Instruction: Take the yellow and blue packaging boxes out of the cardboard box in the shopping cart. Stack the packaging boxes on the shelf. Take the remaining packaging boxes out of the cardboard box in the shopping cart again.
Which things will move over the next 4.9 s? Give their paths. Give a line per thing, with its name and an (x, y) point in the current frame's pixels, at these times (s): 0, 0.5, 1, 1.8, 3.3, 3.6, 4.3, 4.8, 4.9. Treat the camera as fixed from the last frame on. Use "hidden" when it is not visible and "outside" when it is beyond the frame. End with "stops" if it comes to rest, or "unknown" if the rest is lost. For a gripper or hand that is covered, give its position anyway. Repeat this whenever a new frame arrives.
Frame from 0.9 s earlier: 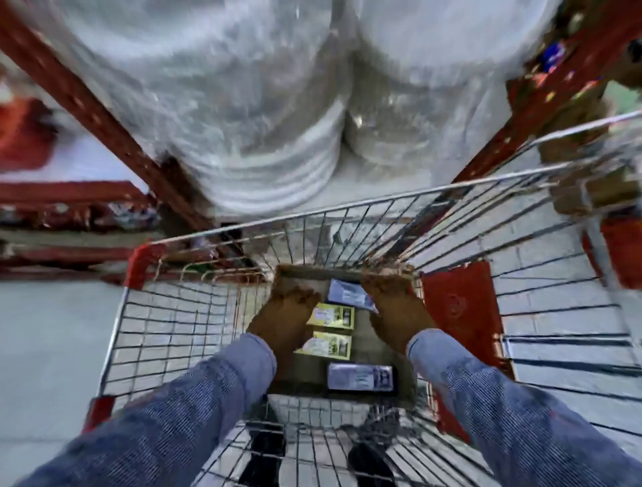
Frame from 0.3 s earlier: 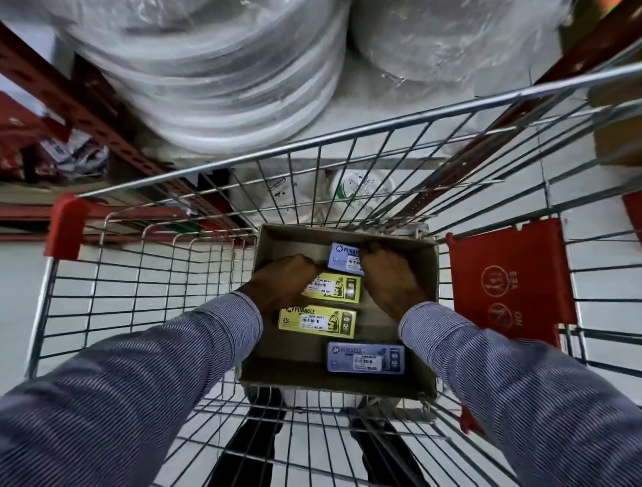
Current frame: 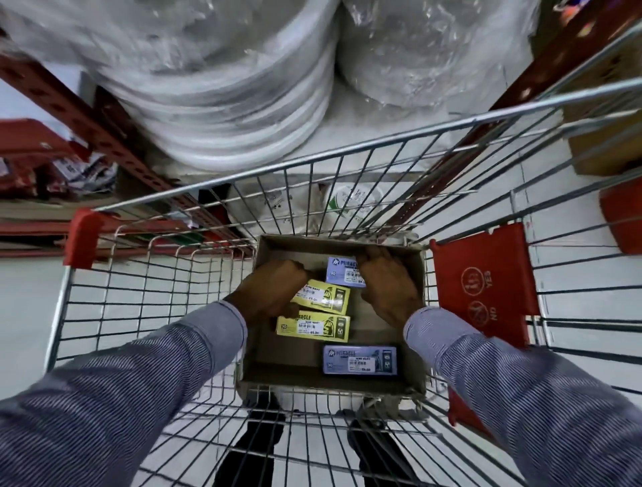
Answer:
yellow packaging box: (313, 325) (313, 325) (313, 325) (313, 325) (313, 325) (313, 325) (320, 321) (269, 236) (211, 186)
blue packaging box: (359, 360) (359, 360) (359, 360) (359, 360) (359, 360) (359, 360) (352, 358) (359, 294) (371, 267)

